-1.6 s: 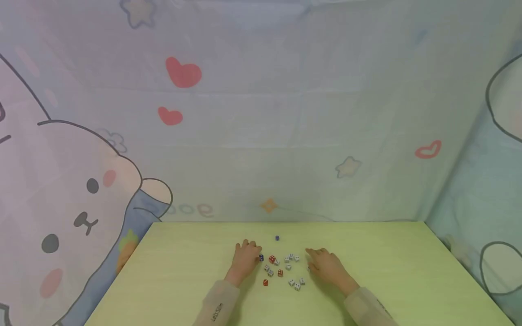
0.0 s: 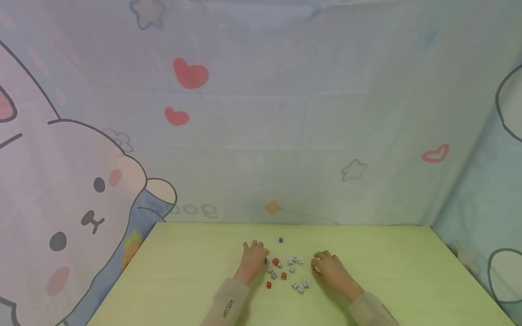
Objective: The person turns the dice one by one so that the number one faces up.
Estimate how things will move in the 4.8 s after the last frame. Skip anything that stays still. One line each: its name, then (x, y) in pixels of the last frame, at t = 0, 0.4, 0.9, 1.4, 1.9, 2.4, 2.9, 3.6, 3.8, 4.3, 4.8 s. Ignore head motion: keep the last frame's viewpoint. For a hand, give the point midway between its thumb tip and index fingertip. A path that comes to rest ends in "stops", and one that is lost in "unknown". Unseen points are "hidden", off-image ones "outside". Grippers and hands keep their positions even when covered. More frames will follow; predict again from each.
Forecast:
small white die: (314, 271) (313, 271) (316, 272) (315, 271) (315, 270) (320, 266) (328, 258) hidden hidden hidden hidden
right hand: (308, 264) (308, 265) (309, 267) (309, 264) (309, 264) (314, 258) (320, 254) (300, 253) (295, 254) stops

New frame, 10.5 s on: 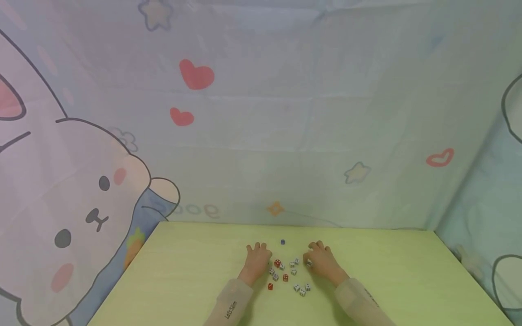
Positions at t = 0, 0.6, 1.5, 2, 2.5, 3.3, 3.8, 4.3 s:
small white die: (309, 263) (309, 262) (307, 263) (309, 263) (318, 261) (323, 260) (322, 260) hidden
right hand: (302, 258) (301, 258) (301, 258) (303, 259) (312, 256) (316, 255) (310, 253) (295, 253)

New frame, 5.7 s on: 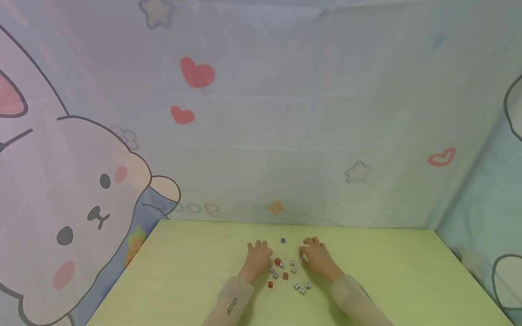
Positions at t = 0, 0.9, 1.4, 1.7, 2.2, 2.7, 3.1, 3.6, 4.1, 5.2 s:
small white die: (302, 260) (303, 261) (303, 262) (303, 261) (304, 261) (303, 261) (303, 261) (304, 260) (306, 261) (312, 259)

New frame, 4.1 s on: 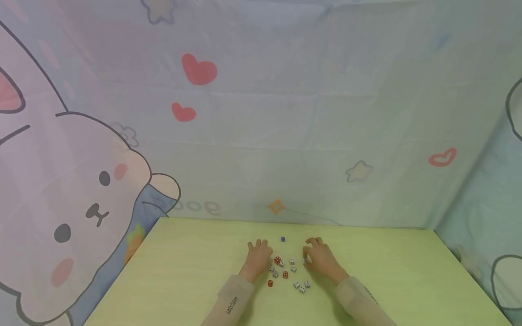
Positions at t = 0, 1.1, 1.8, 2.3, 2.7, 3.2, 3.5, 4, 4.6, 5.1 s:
right hand: (300, 256) (307, 254) (307, 253) (297, 252) (289, 253) (293, 253) stops

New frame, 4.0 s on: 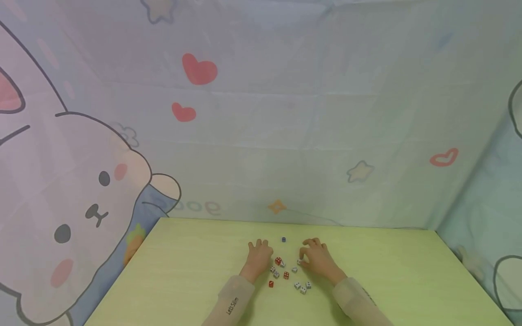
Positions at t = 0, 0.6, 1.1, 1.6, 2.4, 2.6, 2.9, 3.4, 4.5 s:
right hand: (296, 255) (295, 255) (294, 257) (296, 258) (302, 255) (302, 253) (303, 253) (306, 255) (305, 276)

